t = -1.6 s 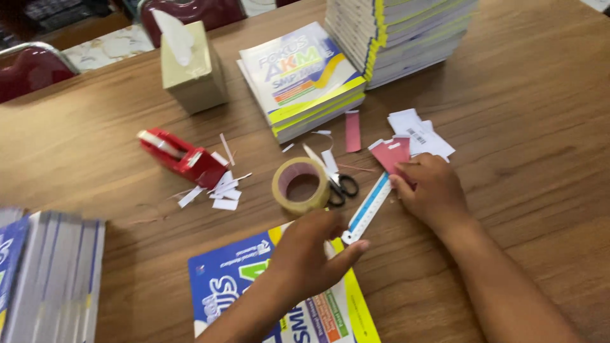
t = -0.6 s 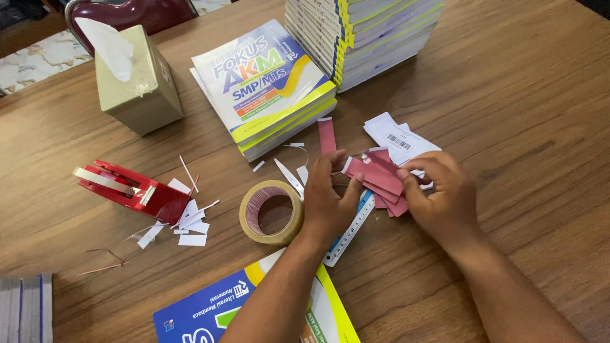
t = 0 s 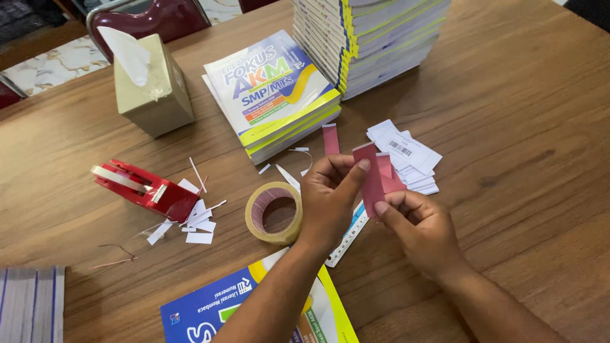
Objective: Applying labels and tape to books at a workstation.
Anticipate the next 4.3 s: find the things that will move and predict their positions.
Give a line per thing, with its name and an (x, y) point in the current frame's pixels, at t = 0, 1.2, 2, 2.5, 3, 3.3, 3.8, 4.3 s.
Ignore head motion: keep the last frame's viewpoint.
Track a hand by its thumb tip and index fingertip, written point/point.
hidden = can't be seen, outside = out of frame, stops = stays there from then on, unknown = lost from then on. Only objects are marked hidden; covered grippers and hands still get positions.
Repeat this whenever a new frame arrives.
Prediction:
pink paper strip: (370, 181) (178, 235) (176, 258) (171, 257) (82, 279) (85, 278) (97, 276) (102, 275)
black-handled scissors: (290, 178) (277, 169) (267, 183) (260, 182) (176, 270) (164, 261) (158, 259) (164, 258)
left hand: (368, 164)/(362, 165) (179, 242)/(176, 223) (160, 275)/(149, 218) (193, 249)/(190, 242) (104, 256)/(124, 244) (108, 255)/(127, 244) (120, 254)/(142, 245) (125, 254)/(143, 245)
right hand: (377, 205)/(375, 210) (306, 195)/(298, 172) (238, 242)/(243, 226) (231, 236)/(235, 219) (159, 338)/(188, 263) (152, 340)/(183, 282) (146, 333)/(171, 285) (151, 332)/(181, 289)

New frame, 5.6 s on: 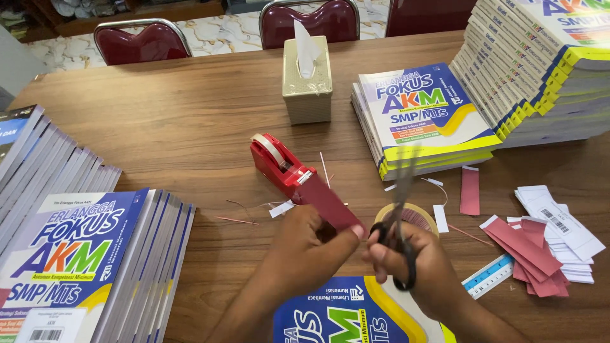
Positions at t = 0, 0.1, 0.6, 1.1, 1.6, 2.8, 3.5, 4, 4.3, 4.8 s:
pink paper strip: (330, 204) (338, 207) (363, 191) (343, 181) (348, 184) (342, 182) (336, 179) (347, 203) (363, 215) (363, 215)
black-handled scissors: (397, 217) (411, 210) (424, 207) (365, 253) (366, 253) (365, 252) (363, 247) (366, 264) (380, 264) (378, 266)
left hand: (355, 235)/(357, 242) (353, 240)/(345, 249) (370, 222)/(371, 233) (350, 212)/(344, 225) (356, 214)/(354, 221) (347, 210)/(349, 225) (346, 210)/(343, 228) (349, 214)/(348, 213) (364, 224)/(363, 226) (362, 225)/(362, 227)
right hand: (376, 252)/(373, 246) (376, 244)/(377, 236) (382, 241)/(384, 232) (352, 287)/(348, 273) (354, 286)/(347, 275) (354, 287)/(355, 281) (350, 284)/(362, 285) (352, 287)/(359, 283) (360, 283)/(357, 271) (358, 283)/(358, 275)

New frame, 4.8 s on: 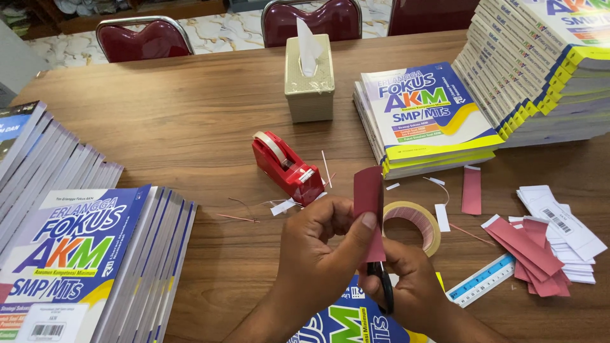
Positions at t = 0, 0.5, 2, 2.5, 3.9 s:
pink paper strip: (369, 212) (352, 217) (359, 233) (329, 274) outside
black-handled scissors: (382, 265) (371, 274) (394, 224) (355, 260) (309, 263)
left hand: (368, 222)/(367, 225) (352, 213)/(352, 207) (357, 215)/(359, 218) (322, 266)/(299, 225) outside
right hand: (362, 282)/(362, 273) (353, 287)/(364, 287) (386, 259)/(362, 235) (361, 280)/(350, 261) (390, 336)/(385, 309)

